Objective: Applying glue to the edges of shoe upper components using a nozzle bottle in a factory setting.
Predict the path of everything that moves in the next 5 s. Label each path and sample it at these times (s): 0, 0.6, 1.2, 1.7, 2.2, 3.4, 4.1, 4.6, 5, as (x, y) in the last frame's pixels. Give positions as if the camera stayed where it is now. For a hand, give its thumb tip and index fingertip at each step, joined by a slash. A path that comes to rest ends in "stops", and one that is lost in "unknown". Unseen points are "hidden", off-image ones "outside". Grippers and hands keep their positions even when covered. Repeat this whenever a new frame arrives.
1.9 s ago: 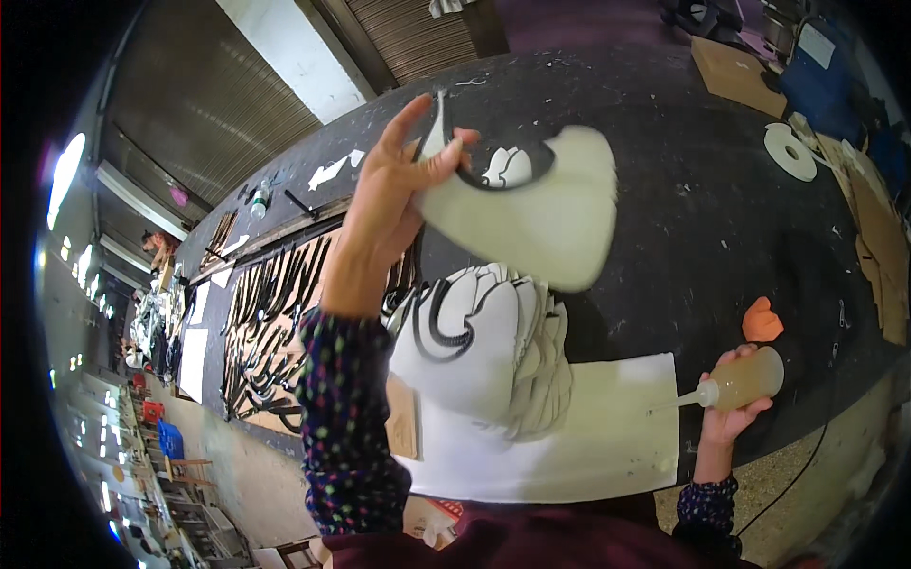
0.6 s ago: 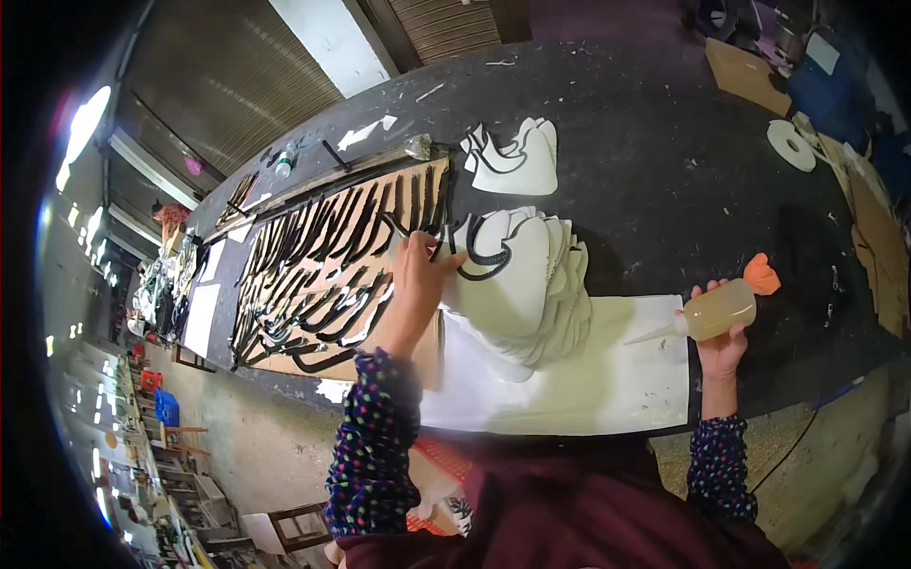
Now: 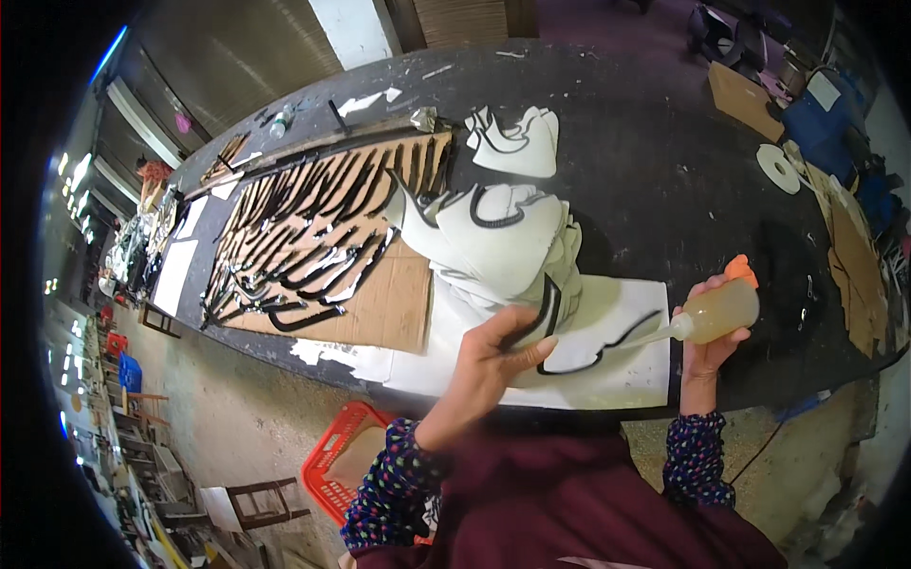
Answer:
glue bottle with nozzle: (719, 310) (721, 351) (707, 356) (699, 369) (689, 372) (697, 364) (730, 288) (717, 284) (712, 282)
white shoe upper with black trim: (569, 387) (539, 445) (533, 448) (533, 447) (534, 447) (541, 446) (571, 143) (530, 170) (537, 162)
left hand: (551, 346)/(546, 329) (551, 384)/(544, 340) (542, 395)/(539, 347) (544, 400)/(538, 350) (545, 399)/(540, 351) (544, 393)/(543, 351) (518, 71)/(510, 63) (485, 157)/(475, 164) (499, 216)/(476, 185)
right hand: (743, 335)/(724, 275) (735, 424)/(759, 296) (704, 436)/(752, 303) (716, 461)/(734, 319) (696, 454)/(723, 322) (712, 441)/(727, 316) (746, 311)/(743, 268) (734, 301)/(726, 262) (731, 302)/(723, 259)

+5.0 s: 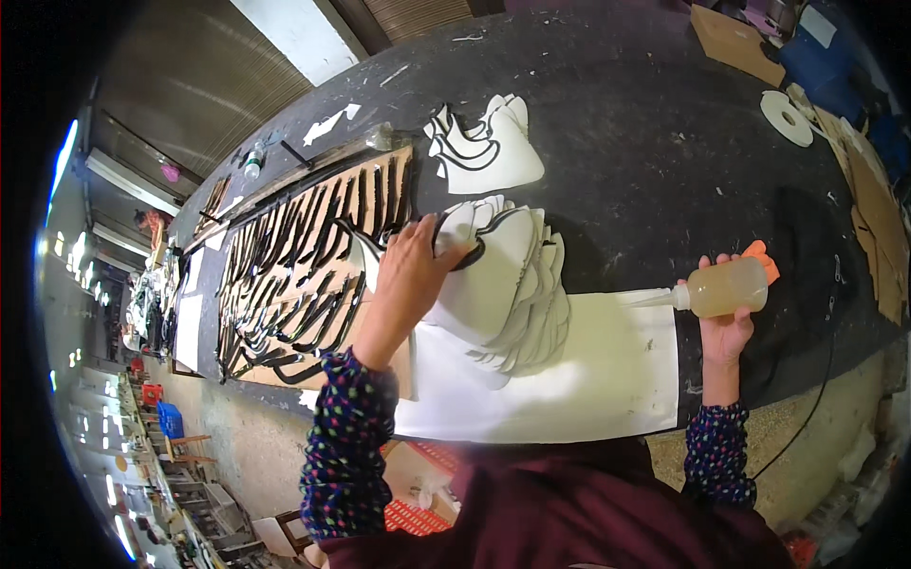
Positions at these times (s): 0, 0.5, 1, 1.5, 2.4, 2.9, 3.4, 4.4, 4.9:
glue bottle with nozzle: (725, 287) (730, 298) (737, 310) (679, 453) (678, 450) (681, 447) (681, 436) (779, 329) (788, 350)
white shoe upper with black trim: (481, 287) (483, 288) (531, 443) (531, 505) (528, 501) (529, 496) (536, 499) (565, 463) (624, 439)
left hand: (462, 247)/(432, 214) (446, 239)/(415, 215) (509, 381)/(498, 350) (518, 455)/(510, 404) (525, 458)/(519, 412) (528, 450)/(524, 408) (531, 451)/(525, 409) (565, 395)/(558, 349) (632, 368)/(632, 323)

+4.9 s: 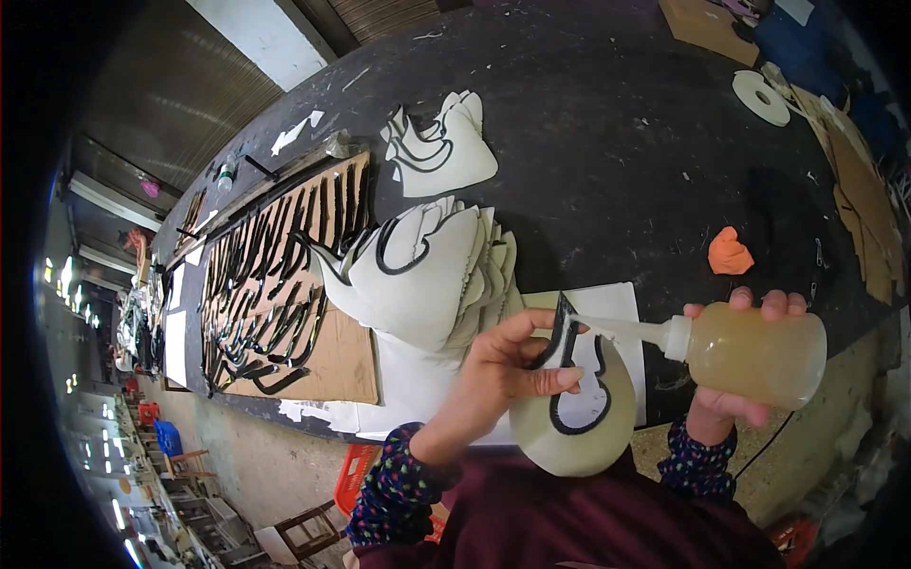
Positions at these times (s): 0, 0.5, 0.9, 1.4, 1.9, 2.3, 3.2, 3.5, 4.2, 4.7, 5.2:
glue bottle with nozzle: (753, 354) (755, 364) (758, 353) (732, 273) (726, 279) (718, 274) (689, 295) (687, 328) (682, 361) (665, 431) (631, 460)
white shoe upper with black trim: (574, 447) (573, 457) (574, 464) (528, 260) (479, 169) stops
white shoe upper with black trim: (423, 287) (423, 287) (423, 287) (423, 287) (423, 287) (423, 287) (421, 306) (417, 310) (436, 367) (495, 497) (492, 506)
left hand: (576, 374)/(576, 327) (583, 394)/(583, 351) (588, 407)/(591, 363) (496, 142)/(489, 116) (419, 178)/(409, 169) (400, 185)/(388, 171) (384, 281)/(336, 250) (389, 284)/(344, 258) (426, 352)/(399, 314) (489, 465)/(473, 409) (492, 481)/(469, 410)
right hand: (747, 443)/(791, 306) (753, 452)/(792, 316) (762, 438)/(795, 304) (753, 304)/(748, 237) (748, 308)/(737, 243) (744, 305)/(733, 239) (710, 331)/(705, 251) (711, 370)/(705, 280) (711, 402)/(697, 312) (685, 504)/(704, 370) (635, 543)/(681, 413)

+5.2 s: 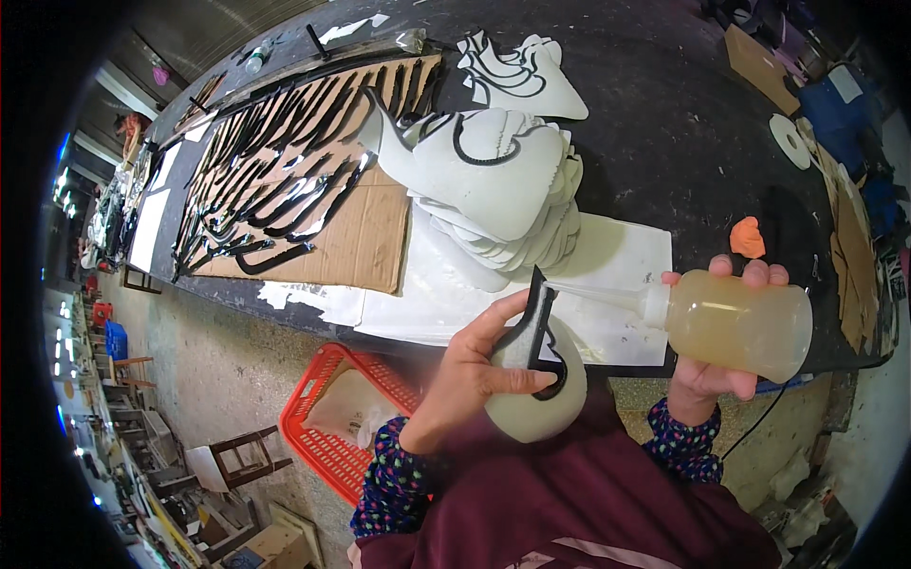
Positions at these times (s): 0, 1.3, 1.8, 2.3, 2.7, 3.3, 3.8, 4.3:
glue bottle with nozzle: (736, 323) (730, 317) (728, 324) (731, 333) (728, 328) (738, 226) (722, 222) (719, 220)
white shoe upper with black trim: (537, 414) (536, 413) (538, 417) (541, 417) (546, 412) (631, 95) (586, 75) (562, 75)
left hand: (551, 377)/(538, 293) (555, 391)/(547, 304) (557, 392)/(549, 305) (559, 382)/(551, 303) (557, 387)/(552, 306) (653, 18)/outside (543, 57)/(533, 36) (505, 48)/(498, 29)
right hand: (735, 416)/(774, 279) (734, 391)/(768, 268) (728, 405)/(761, 280) (737, 419)/(763, 293) (741, 405)/(756, 283) (755, 248)/(752, 207) (740, 244)/(732, 205) (739, 238)/(728, 203)

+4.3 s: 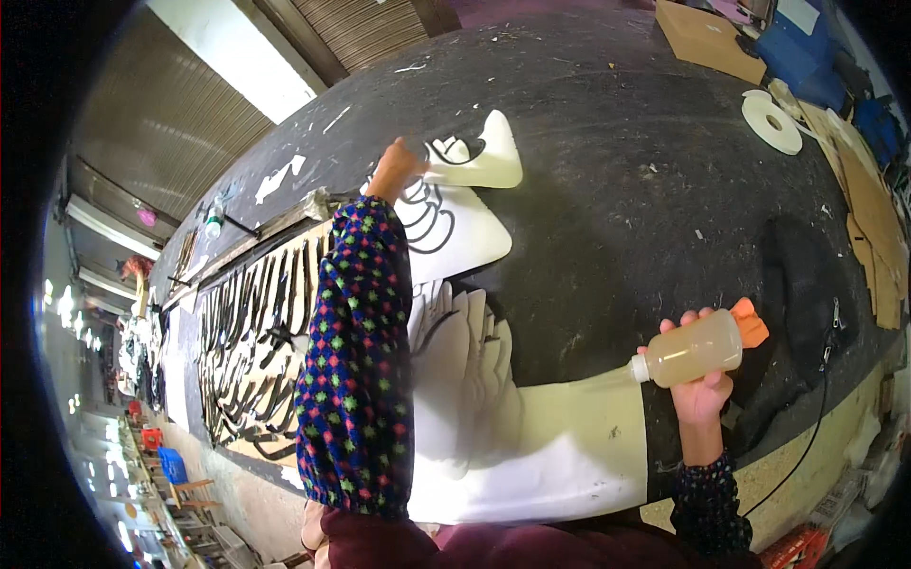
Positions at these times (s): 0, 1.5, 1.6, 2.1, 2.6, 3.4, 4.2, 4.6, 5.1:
glue bottle with nozzle: (692, 350) (738, 548) (732, 555) (719, 554) (721, 543) (726, 537) (755, 430) (729, 360) (733, 345)
white shoe upper with black trim: hidden outside outside outside outside outside (563, 553) (552, 469) (523, 177)
left hand: (415, 165)/(402, 142) (528, 556)/(518, 502) (529, 558)/(519, 503) (535, 558)/(529, 503) (540, 551)/(535, 498) (541, 552)/(532, 497) (564, 509)/(566, 449) (524, 369)/(502, 278) (460, 176)/(455, 171)
right hand: (716, 376)/(705, 310) outside/(797, 506) outside/(793, 523) outside/(777, 527) outside/(784, 504) outside/(784, 502) (771, 485)/(793, 368) (746, 397)/(750, 304) (755, 378)/(745, 299)

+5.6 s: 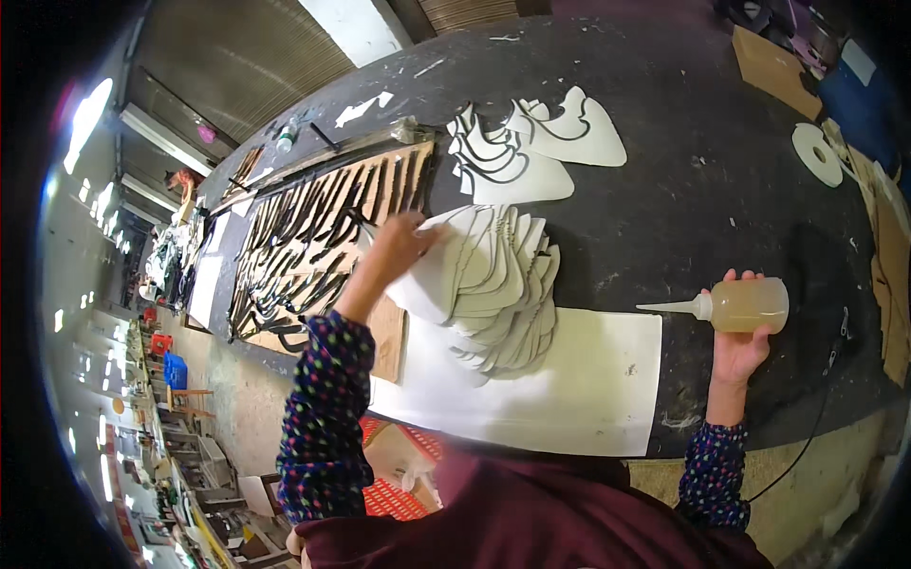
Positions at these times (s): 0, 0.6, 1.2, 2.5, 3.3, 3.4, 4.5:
glue bottle with nozzle: (747, 306) (741, 303) (739, 299) (672, 447) (678, 440) (678, 439) (691, 440)
white shoe upper with black trim: (427, 284) (428, 279) (445, 309) (526, 488) (532, 488) stops
left hand: (445, 228)/(425, 232) (383, 230)/(352, 232) (402, 241)/(391, 213) (534, 431)/(536, 385) (543, 436)/(549, 389) (543, 437)/(550, 391) (546, 438)/(553, 397)
right hand: (767, 334)/(759, 273) (760, 328)/(754, 270) (761, 323)/(750, 267) (660, 521)/(730, 403) (667, 517)/(726, 406) (665, 518)/(725, 407) (681, 518)/(736, 397)

